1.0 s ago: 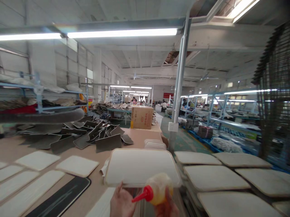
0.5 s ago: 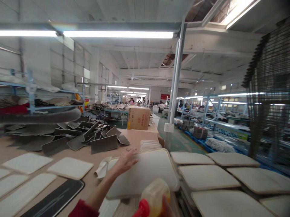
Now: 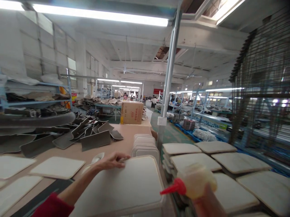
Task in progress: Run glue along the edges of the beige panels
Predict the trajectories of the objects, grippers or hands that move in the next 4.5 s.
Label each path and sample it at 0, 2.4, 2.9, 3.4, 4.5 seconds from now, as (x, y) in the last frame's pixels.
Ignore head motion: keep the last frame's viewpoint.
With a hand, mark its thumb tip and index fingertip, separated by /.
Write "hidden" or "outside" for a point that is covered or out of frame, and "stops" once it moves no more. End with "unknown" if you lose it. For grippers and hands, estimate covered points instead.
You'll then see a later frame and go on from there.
glue squeeze bottle with red nozzle: hidden (191, 188) (184, 186) (180, 188) hidden
beige rounded panel: (125, 188) (120, 195) (120, 194) (117, 198) (117, 199)
left hand: (126, 167)/(131, 159) (118, 173)/(124, 166) (119, 171)/(118, 171) (119, 168)/(118, 170) (118, 164)/(117, 167)

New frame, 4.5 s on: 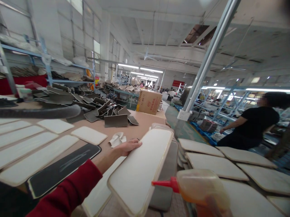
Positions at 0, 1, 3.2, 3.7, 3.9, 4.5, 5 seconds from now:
glue squeeze bottle with red nozzle: hidden (195, 161) (198, 161) (191, 161) (191, 158) (189, 155) (186, 159)
beige rounded panel: (141, 170) (145, 164) (148, 164) (147, 165) (149, 166) (151, 167) (146, 165)
left hand: (144, 143)/(140, 145) (147, 142)/(142, 143) (145, 149)/(148, 143) (146, 150)/(148, 143) (150, 152)/(151, 145) (152, 154)/(155, 147) (150, 151)/(153, 144)

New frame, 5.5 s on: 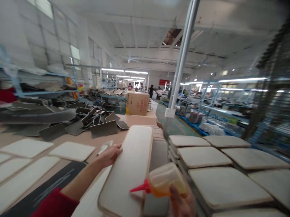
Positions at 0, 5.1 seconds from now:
beige rounded panel: (155, 176) (160, 168)
left hand: (126, 151)/(128, 146) (154, 163)/(150, 152)

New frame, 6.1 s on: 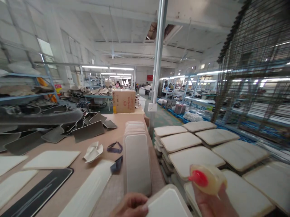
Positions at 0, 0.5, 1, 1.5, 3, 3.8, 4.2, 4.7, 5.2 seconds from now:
glue squeeze bottle with red nozzle: (208, 180) (159, 148) (145, 153) (146, 148) (141, 160) (139, 164) (142, 165) (148, 165) (157, 164)
beige rounded panel: (124, 182) (90, 183) (75, 189) (80, 186) (77, 199) (72, 203) (73, 202) (70, 196) (78, 187)
right hand: (220, 181)/(209, 172) (162, 147)/(166, 134) (146, 152)/(150, 134) (149, 144)/(150, 134) (144, 157)/(146, 141) (143, 162)/(143, 144) (147, 163)/(146, 144) (152, 162)/(152, 144) (158, 167)/(169, 155)

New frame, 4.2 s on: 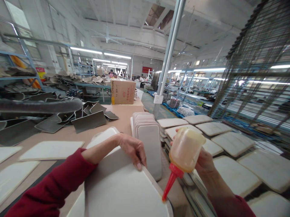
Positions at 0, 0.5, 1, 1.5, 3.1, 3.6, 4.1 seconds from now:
glue squeeze bottle with red nozzle: (185, 151) (187, 151) (194, 150) (192, 150) hidden hidden (197, 161)
beige rounded panel: (122, 190) (118, 184) (117, 174) (116, 171) (113, 166) (118, 167) (119, 167)
left hand: (141, 173)/(146, 177) (138, 166)/(138, 169) (133, 151)/(129, 155) (130, 147)/(129, 151) (126, 141)/(126, 144) (126, 138)/(127, 141) (125, 139)/(125, 142)
right hand: (198, 149)/(182, 132) (198, 148)/(184, 132) (201, 152)/(206, 142) (198, 152)/(202, 145) unknown

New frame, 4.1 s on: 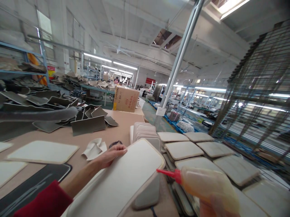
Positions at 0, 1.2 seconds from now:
glue squeeze bottle with red nozzle: (207, 188) (191, 183)
beige rounded panel: (118, 183) (117, 189)
right hand: (208, 188)/(215, 185) (194, 186)/(199, 180)

